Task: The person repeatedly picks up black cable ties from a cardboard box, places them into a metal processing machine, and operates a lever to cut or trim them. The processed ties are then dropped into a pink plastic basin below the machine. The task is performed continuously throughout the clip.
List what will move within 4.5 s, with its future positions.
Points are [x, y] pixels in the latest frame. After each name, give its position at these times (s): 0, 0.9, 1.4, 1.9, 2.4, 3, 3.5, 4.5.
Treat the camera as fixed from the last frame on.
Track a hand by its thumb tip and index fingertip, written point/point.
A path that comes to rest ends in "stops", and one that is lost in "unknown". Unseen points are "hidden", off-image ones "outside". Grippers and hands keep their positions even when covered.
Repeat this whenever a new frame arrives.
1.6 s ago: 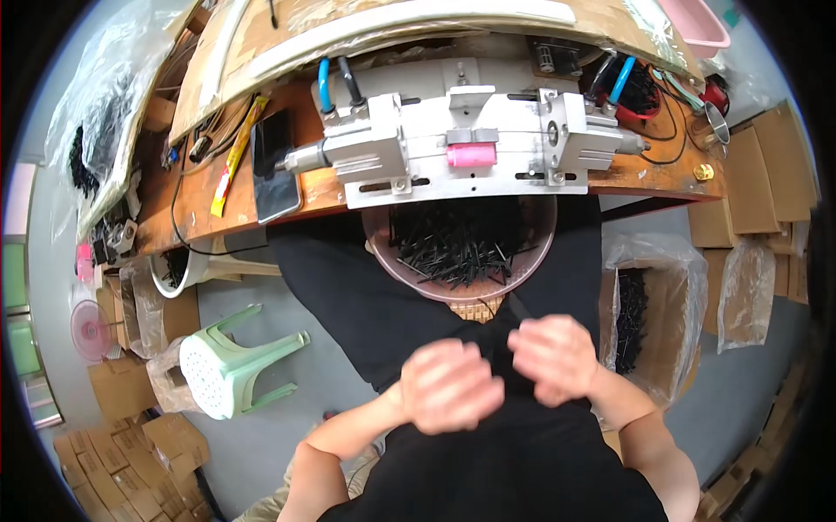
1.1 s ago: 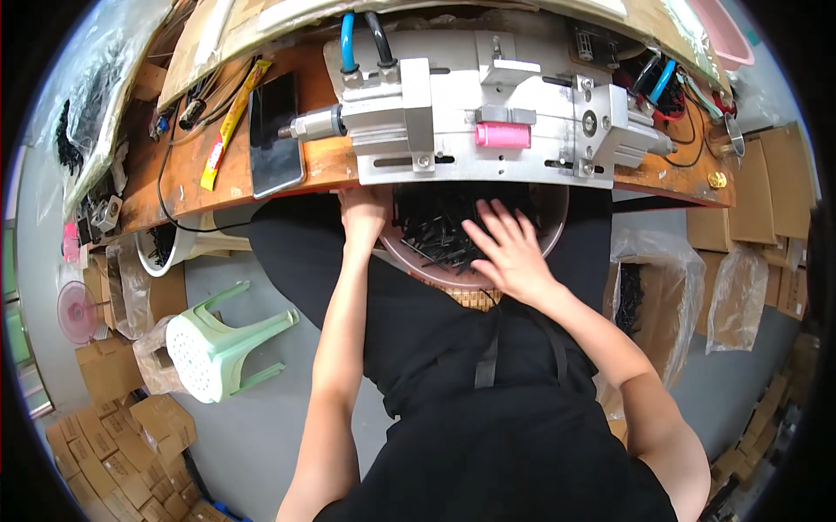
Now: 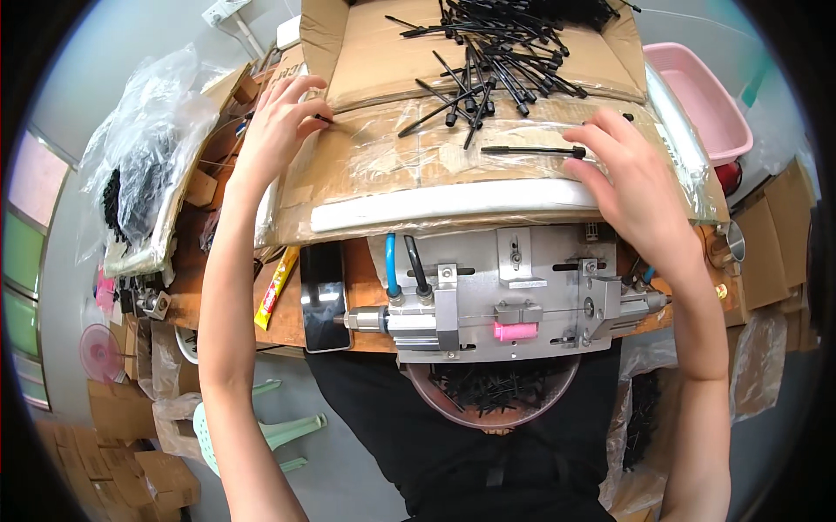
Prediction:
black plastic tie: [333, 124] [444, 260] [522, 312] [520, 310] hidden hidden hidden hidden
black plastic tie: [624, 117] [698, 160] [711, 230] [673, 276] [525, 324] [523, 337] hidden hidden
black plastic tie: hidden hidden hidden hidden hidden hidden [451, 119] [510, 312]
black plastic tie: hidden hidden hidden hidden hidden hidden [518, 112] [673, 184]
left hand: [313, 112]/[326, 102] [440, 338]/[447, 277] [508, 370]/[521, 324] [507, 371]/[518, 320] [484, 405]/[494, 351] [447, 320]/[465, 258] [460, 151]/[451, 136] [497, 374]/[512, 328]
right hand: [577, 162]/[581, 146] [714, 205]/[707, 179] [740, 285]/[724, 247] [625, 339]/[658, 303] [519, 376]/[527, 329] [555, 348]/[561, 294] [543, 128]/[550, 119] [695, 222]/[677, 185]

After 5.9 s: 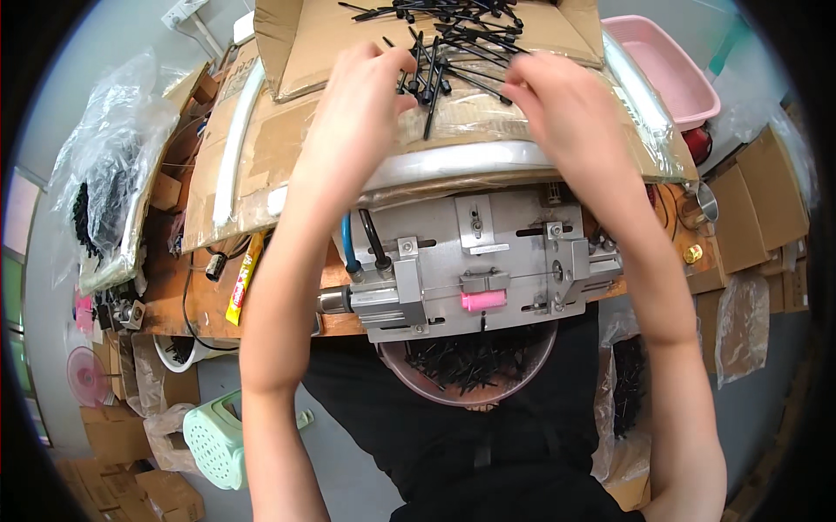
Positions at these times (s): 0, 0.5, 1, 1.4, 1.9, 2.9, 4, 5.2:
black plastic tie: [400, 72] [400, 104] [358, 87] [461, 282] [486, 281] hidden hidden hidden
black plastic tie: hidden hidden [482, 107] [636, 74] [635, 239] hidden hidden hidden
black plastic tie: hidden hidden hidden hidden hidden [389, 95] [480, 284] hidden
black plastic tie: hidden hidden hidden hidden hidden [487, 52] hidden [485, 299]
left hand: [396, 91]/[406, 68] [380, 128]/[395, 115] [335, 119]/[351, 79] [458, 360]/[468, 303] [481, 345]/[487, 290] [382, 104]/[390, 79] [472, 355]/[481, 299] [331, 197]/[325, 148]
right hand: [517, 92]/[516, 83] [507, 79]/[499, 73] [500, 110]/[497, 100] [648, 55]/[606, 48] [615, 283]/[626, 242] [509, 78]/[511, 69] [641, 49]/[612, 45] [519, 272]/[511, 232]

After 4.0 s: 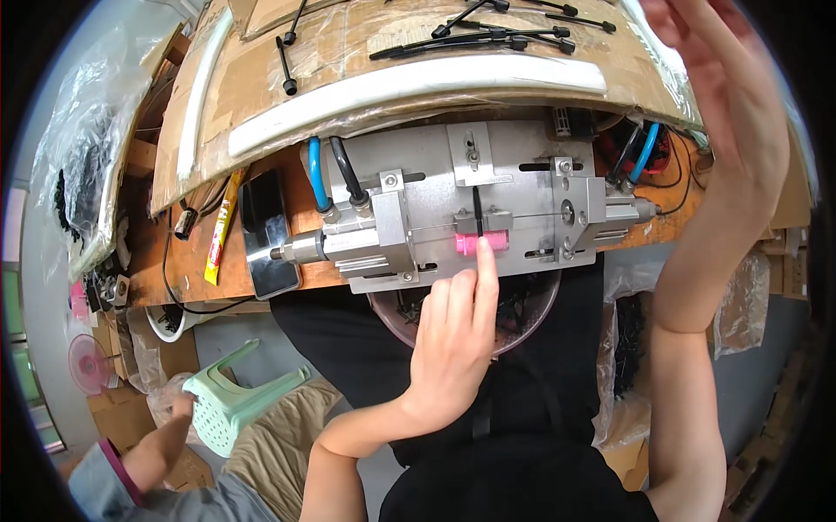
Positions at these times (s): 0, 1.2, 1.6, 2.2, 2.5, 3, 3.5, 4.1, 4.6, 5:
black plastic tie: [283, 65] [283, 65] [257, 38] [492, 216] [487, 226] hidden hidden hidden hidden hidden
black plastic tie: hidden hidden outside [720, 65] [546, 233] [490, 233] hidden hidden hidden hidden
black plastic tie: [299, 13] [299, 13] [299, 13] [299, 13] [299, 13] [299, 13] [259, 40] [326, 32] [485, 220] [483, 222]
black plastic tie: hidden hidden hidden hidden hidden hidden [510, 11] [657, 46] [678, 106] [656, 160]
left hand: [470, 308]/[481, 242] [297, 125]/[287, 70] [280, 95]/[274, 80] [494, 293]/[494, 226] [488, 306]/[481, 230] [397, 260]/[367, 170] [240, 80]/[241, 57] [270, 106]/[263, 73] [480, 301]/[487, 240] [473, 306]/[486, 235]

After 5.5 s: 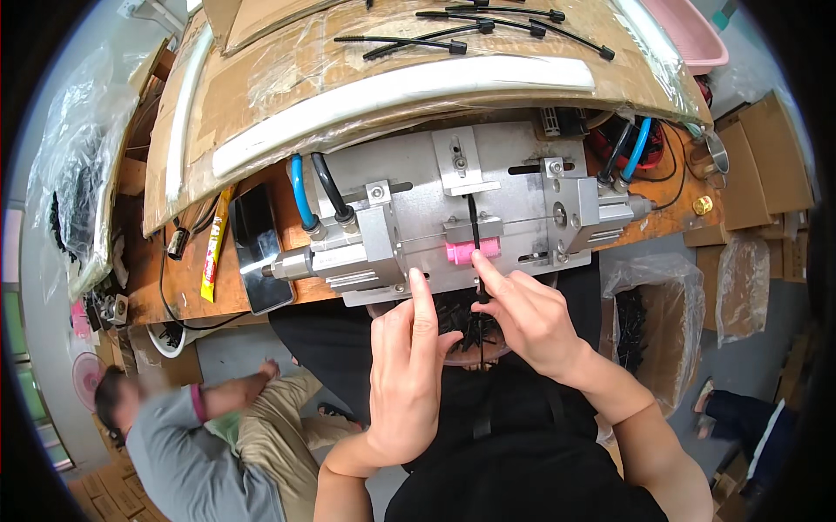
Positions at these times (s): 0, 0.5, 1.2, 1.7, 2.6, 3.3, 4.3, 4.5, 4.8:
black plastic tie: hidden [433, 32] [420, 31] [378, 39] outside [479, 225] hidden hidden hidden
black plastic tie: hidden hidden hidden hidden [463, 12] [745, 86] [476, 267] hidden hidden
black plastic tie: hidden hidden hidden hidden [342, 43] [342, 43] [325, 42] [359, 41] [457, 214]
left hand: [448, 338]/[420, 268] [422, 35]/[413, 20] [408, 39]/[409, 24] [380, 54]/[376, 38] outside [471, 305]/[478, 239] [360, 64]/[346, 38] [381, 93]/[366, 76] [460, 304]/[459, 246]
right hand: [481, 305]/[476, 251] [575, 426]/[616, 388] unknown

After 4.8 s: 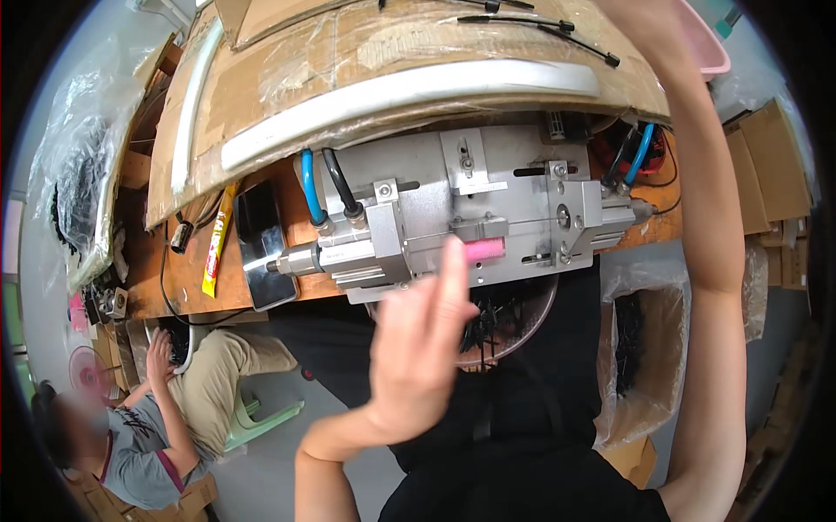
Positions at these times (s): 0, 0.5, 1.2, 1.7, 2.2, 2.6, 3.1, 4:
black plastic tie: [485, 7] [613, 121] [472, 239] hidden hidden hidden hidden hidden
black plastic tie: [516, 20] [516, 20] [516, 20] [516, 20] [500, 26] [485, 33] [489, 220] [470, 230]
black plastic tie: [577, 44] [577, 44] [577, 44] [577, 44] [669, 39] [607, 45] [514, 176] hidden
left hand: [456, 303]/[455, 246] [465, 299]/[463, 240] [441, 333]/[423, 262] [457, 250]/[488, 171] [591, 76]/[582, 69] [481, 96]/[488, 71] [465, 289]/[491, 239] [469, 303]/[473, 244]
right hand: outside [586, 201]/[595, 140] [483, 314]/[474, 245] outside [659, 40]/[651, 27] [587, 43]/[574, 34] [506, 156]/[490, 161] [563, 210]/[541, 202]

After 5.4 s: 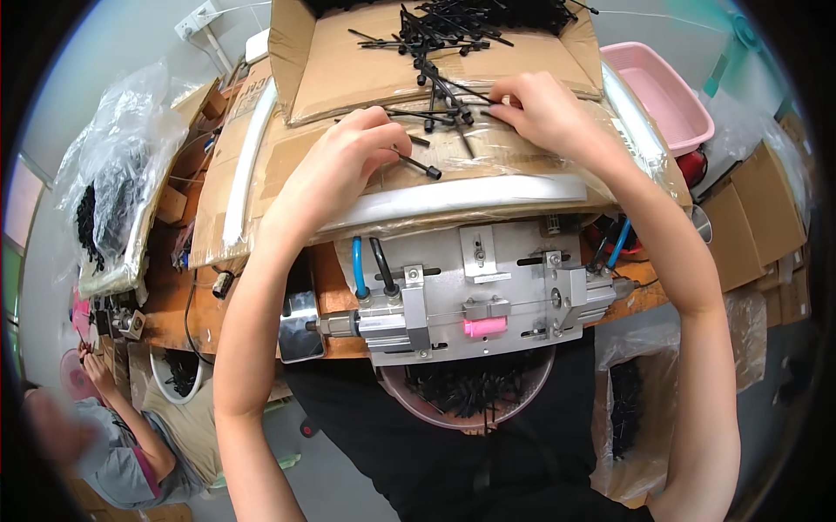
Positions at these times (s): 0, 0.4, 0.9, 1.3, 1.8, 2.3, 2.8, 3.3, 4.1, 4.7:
black plastic tie: [409, 161] [418, 166] [395, 76] [479, 311] [484, 308] hidden hidden hidden hidden hidden
black plastic tie: hidden hidden [487, 92] [612, 136] [541, 296] [489, 318] hidden hidden hidden hidden
black plastic tie: hidden hidden hidden hidden hidden [433, 135] [425, 130] [411, 193] [486, 320] hidden
black plastic tie: hidden [502, 147] [502, 147] [502, 147] [502, 147] [502, 147] [480, 128] [649, 126] [518, 315] [485, 332]
left hand: [389, 154]/[402, 146] [443, 185]/[415, 168] [365, 90]/[370, 82] [472, 377]/[485, 328] [470, 378]/[482, 322] [456, 390]/[460, 333] [443, 121]/[419, 112] [429, 270]/[418, 212] [473, 379]/[473, 320] [436, 285]/[432, 226]
right hand: [493, 110]/[497, 100] [514, 119]/[513, 105] [504, 96]/[505, 88] [612, 138]/[593, 120] [525, 350]/[539, 305] [484, 373]/[488, 321] [481, 125]/[496, 113] [636, 121]/[629, 102] [508, 369]/[519, 324] [519, 300]/[506, 260]

